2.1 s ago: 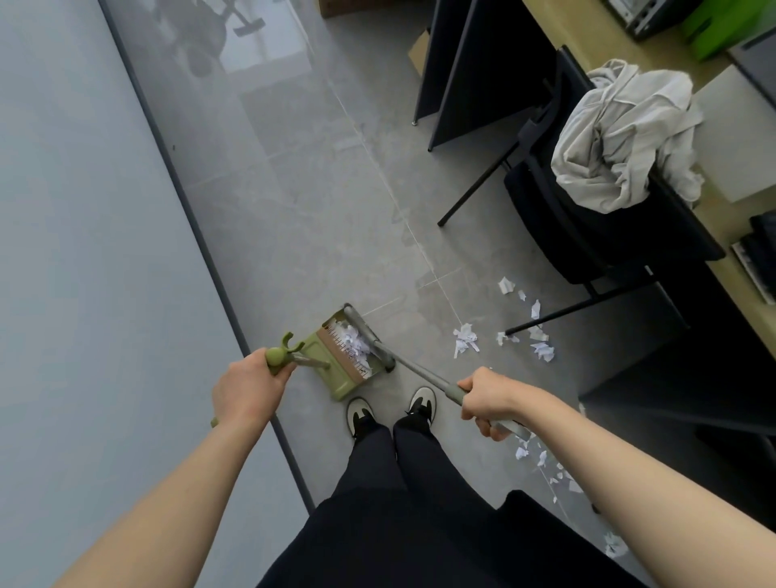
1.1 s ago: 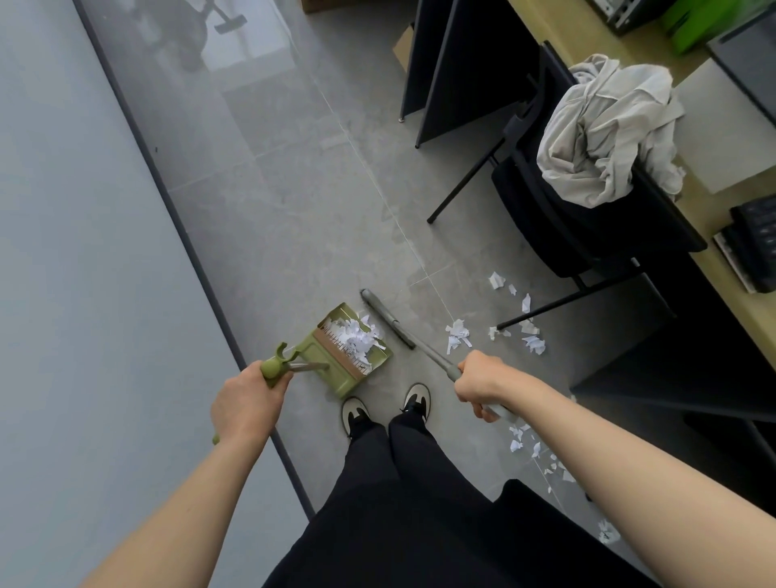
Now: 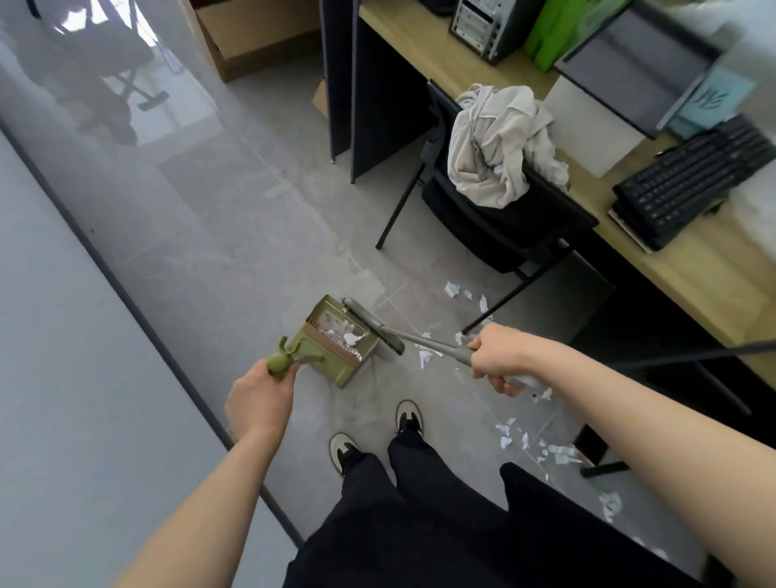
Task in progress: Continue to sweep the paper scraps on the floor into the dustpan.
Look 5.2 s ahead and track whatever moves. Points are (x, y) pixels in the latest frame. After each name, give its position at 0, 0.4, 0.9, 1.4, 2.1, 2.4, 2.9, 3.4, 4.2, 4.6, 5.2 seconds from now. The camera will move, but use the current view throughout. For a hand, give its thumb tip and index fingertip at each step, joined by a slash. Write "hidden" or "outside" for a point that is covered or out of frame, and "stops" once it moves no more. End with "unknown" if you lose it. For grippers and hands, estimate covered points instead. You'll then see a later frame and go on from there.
green long-handled dustpan: (326, 346) (353, 343) (387, 332) (400, 326) (398, 394) (397, 448) (431, 463) (489, 428) (499, 457) (467, 477) (437, 454)
grey broom: (418, 341) (472, 332) (509, 277) (518, 277) (502, 348) (512, 412) (595, 435) (653, 385) (633, 421) (591, 438) (552, 340)
white paper scraps: (427, 353) (427, 353) (427, 353) (427, 353) (427, 353) (434, 380) (455, 407) (455, 407) (455, 407) (446, 398) (427, 396)
left hand: (292, 357)/(277, 374) (313, 354)/(298, 368) (349, 344)/(330, 365) (367, 352)/(350, 369) (361, 430)/(343, 443) (361, 474)/(341, 490) (398, 477)/(376, 492) (462, 450)/(439, 470) (474, 482)/(449, 500) (441, 501)/(415, 517) (412, 495)/(394, 520)
right hand: (487, 372)/(469, 363) (536, 363)/(521, 365) (556, 308)/(547, 312) (552, 299)/(556, 311) (556, 378)/(547, 373) (580, 441)/(571, 444) (669, 475)/(656, 483) (693, 414)/(697, 417) (691, 450)/(680, 457) (661, 459)/(651, 460) (593, 365)/(585, 361)

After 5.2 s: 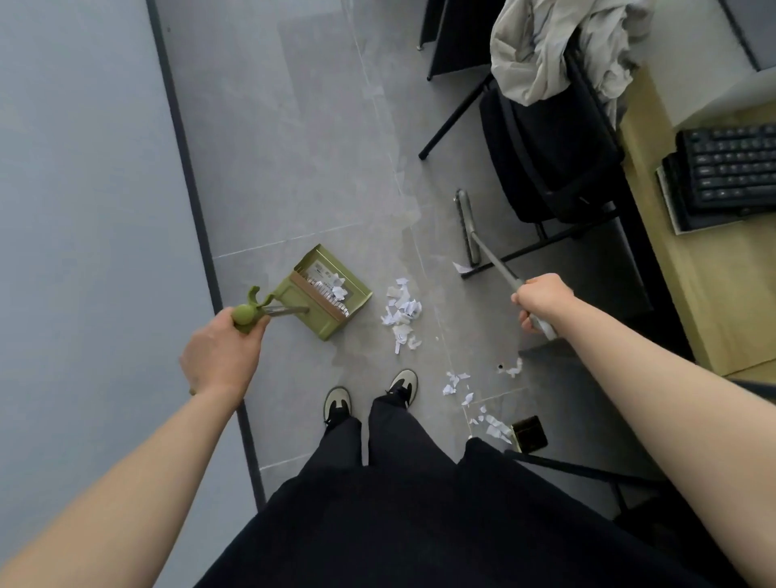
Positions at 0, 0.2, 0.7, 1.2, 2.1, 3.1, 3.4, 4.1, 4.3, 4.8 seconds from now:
green long-handled dustpan: (313, 298) (316, 295) (319, 311) (307, 319) (300, 322) (291, 383) (295, 387) (294, 394) (299, 390) (300, 381)
grey broom: (495, 261) (494, 256) (457, 287) (460, 291) (449, 258) (443, 331) (439, 321) (448, 390) (464, 408) (412, 418)
white paper scraps: (401, 314) (401, 314) (401, 314) (401, 314) (401, 314) (401, 314) (401, 314) (401, 314) (401, 314) (370, 374)
left hand: (264, 310)/(243, 327) (262, 316)/(245, 330) (264, 323)/(244, 340) (254, 331)/(234, 345) (251, 341)/(225, 362) (244, 390)/(215, 399) (250, 398)/(223, 407) (257, 385)/(226, 392) (264, 376)/(234, 380) (272, 362)/(244, 364)
right hand: (522, 302)/(517, 298) (520, 295)/(515, 293) (495, 323)/(487, 319) (495, 330)/(489, 327) (490, 292)/(482, 303) (474, 383)/(468, 385) (474, 363)/(465, 375) (514, 449)/(504, 434) (499, 475)/(490, 475) (431, 491)/(430, 471)

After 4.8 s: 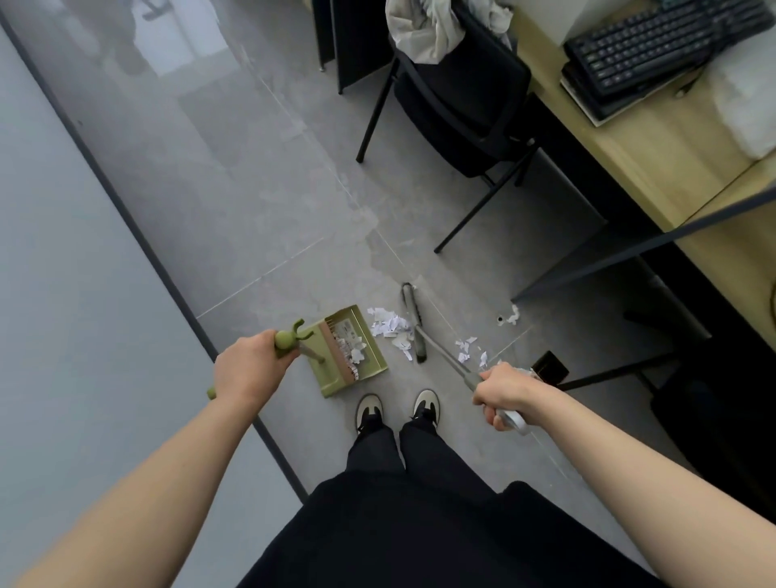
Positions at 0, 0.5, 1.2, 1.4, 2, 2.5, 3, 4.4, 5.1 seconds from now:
green long-handled dustpan: (332, 353) (328, 356) (340, 350) (332, 353) (307, 356) (335, 339) (313, 355) (475, 401) (523, 439)
grey broom: (443, 352) (404, 368) (436, 355) (433, 346) (387, 365) (428, 350) (430, 349) (617, 428) (677, 444)
white paper scraps: (392, 329) (357, 345) (365, 340) (357, 341) (338, 343) (358, 325) (337, 339) (399, 337) (428, 360)
left hand: (301, 343)/(275, 355) (298, 347)/(270, 364) (311, 344)/(285, 360) (296, 351)/(270, 372) (271, 346)/(253, 365) (299, 342)/(277, 362) (261, 352)/(246, 366) (438, 401)/(409, 418) (483, 438)/(455, 458)
right hand: (485, 402)/(476, 392) (463, 419)/(446, 417) (489, 404)/(477, 412) (486, 392)/(476, 399) (451, 397)/(436, 407) (488, 400)/(471, 401) (472, 386)/(450, 375) (657, 468)/(656, 466) (708, 494)/(697, 493)

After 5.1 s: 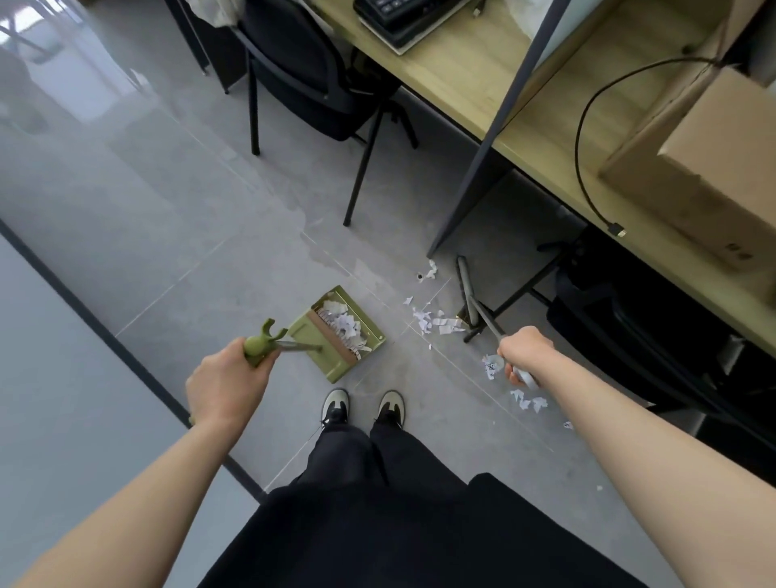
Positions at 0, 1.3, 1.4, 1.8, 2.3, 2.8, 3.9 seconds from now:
green long-handled dustpan: (326, 338) (307, 362) (304, 369) (286, 419) (274, 480) (277, 489) (357, 495)
grey broom: (485, 318) (457, 308) (453, 316) (431, 376) (414, 437) (393, 454) (495, 483)
white paper scraps: (344, 326) (323, 347) (319, 354) (302, 401) (291, 462) (297, 471) (377, 482)
left hand: (278, 343)/(254, 367) (259, 380)/(239, 408) (256, 388)/(235, 416) (238, 439)/(219, 467) (233, 496)/(214, 522) (230, 517)/(210, 539) (326, 531)/(292, 565)
right hand: (515, 355)/(506, 356) (498, 338)/(493, 353) (497, 347)/(488, 363) (489, 414)/(479, 414) (478, 480)/(468, 487) (438, 473)/(430, 474) (537, 509)/(536, 509)

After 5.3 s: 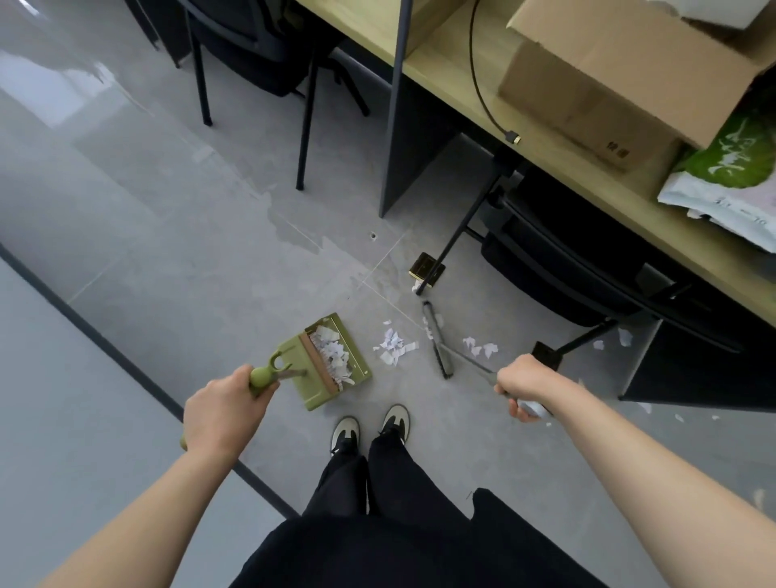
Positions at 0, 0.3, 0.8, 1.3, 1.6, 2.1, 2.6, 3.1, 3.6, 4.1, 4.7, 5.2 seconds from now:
green long-handled dustpan: (313, 365) (296, 367) (282, 363) (288, 364) (285, 363) (285, 375) (298, 374) (303, 378) (301, 374) (302, 379) (312, 379) (361, 378)
grey broom: (467, 361) (444, 346) (416, 329) (419, 341) (428, 335) (436, 354) (439, 366) (451, 373) (413, 390) (373, 410) (423, 412) (510, 426)
white paper scraps: (332, 355) (315, 357) (302, 352) (305, 354) (306, 353) (304, 366) (315, 366) (321, 369) (320, 367) (318, 376) (332, 375) (380, 373)
left hand: (278, 378)/(246, 401) (267, 377)/(235, 399) (252, 381)/(221, 405) (268, 360)/(239, 383) (261, 375)/(232, 395) (257, 366)/(226, 387) (265, 367)/(237, 386) (270, 368)/(242, 383) (271, 365)/(248, 377) (272, 377)/(245, 394) (283, 375)/(256, 394) (325, 374)/(297, 393)
right hand: (513, 389)/(502, 382) (495, 380)/(483, 366) (447, 358)/(438, 350) (471, 364)/(456, 359) (473, 361)/(460, 342) (500, 377)/(486, 374) (494, 395)/(486, 388) (498, 406)/(490, 396) (459, 434)/(443, 421) (429, 450)/(414, 424) (480, 461)/(465, 445) (560, 466)/(547, 456)

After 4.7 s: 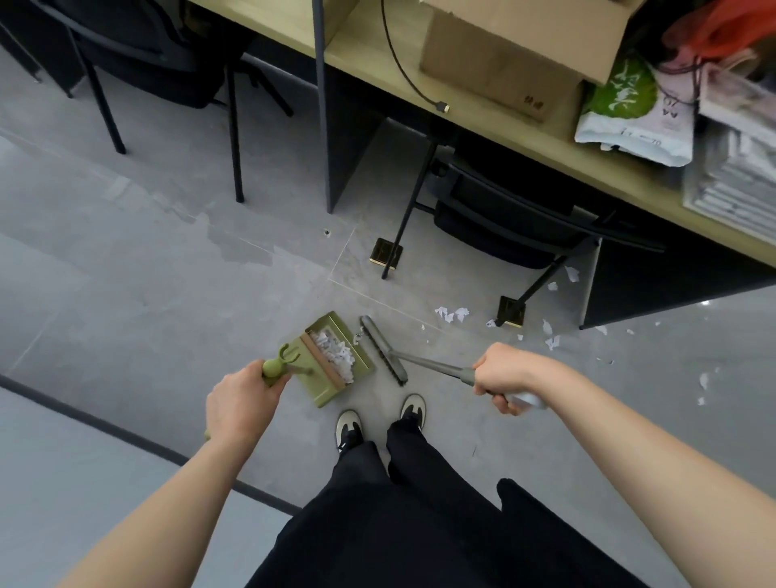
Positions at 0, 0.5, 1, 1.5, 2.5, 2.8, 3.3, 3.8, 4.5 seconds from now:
green long-handled dustpan: (318, 363) (363, 351) (433, 348) (442, 358) (442, 360) (443, 360) (481, 365) (569, 397) (617, 438)
grey broom: (428, 364) (504, 356) (554, 338) (535, 342) (551, 347) (547, 343) (584, 367) (677, 432) (748, 433)
white paper scraps: (336, 354) (379, 342) (445, 336) (456, 347) (457, 351) (458, 353) (496, 359) (581, 389) (630, 430)
left hand: (290, 365)/(267, 390) (329, 354)/(307, 378) (399, 355)/(381, 383) (404, 369)/(389, 397) (402, 363)/(382, 385) (406, 362)/(384, 382) (448, 365)/(427, 381) (539, 396)/(522, 417) (590, 437)/(572, 453)
right hand: (488, 389)/(471, 383) (552, 377)/(540, 372) (601, 354)/(589, 354) (584, 354)/(578, 352) (591, 373)/(592, 372) (570, 368)/(574, 365) (614, 397)/(624, 402) (716, 461)/(724, 464) outside

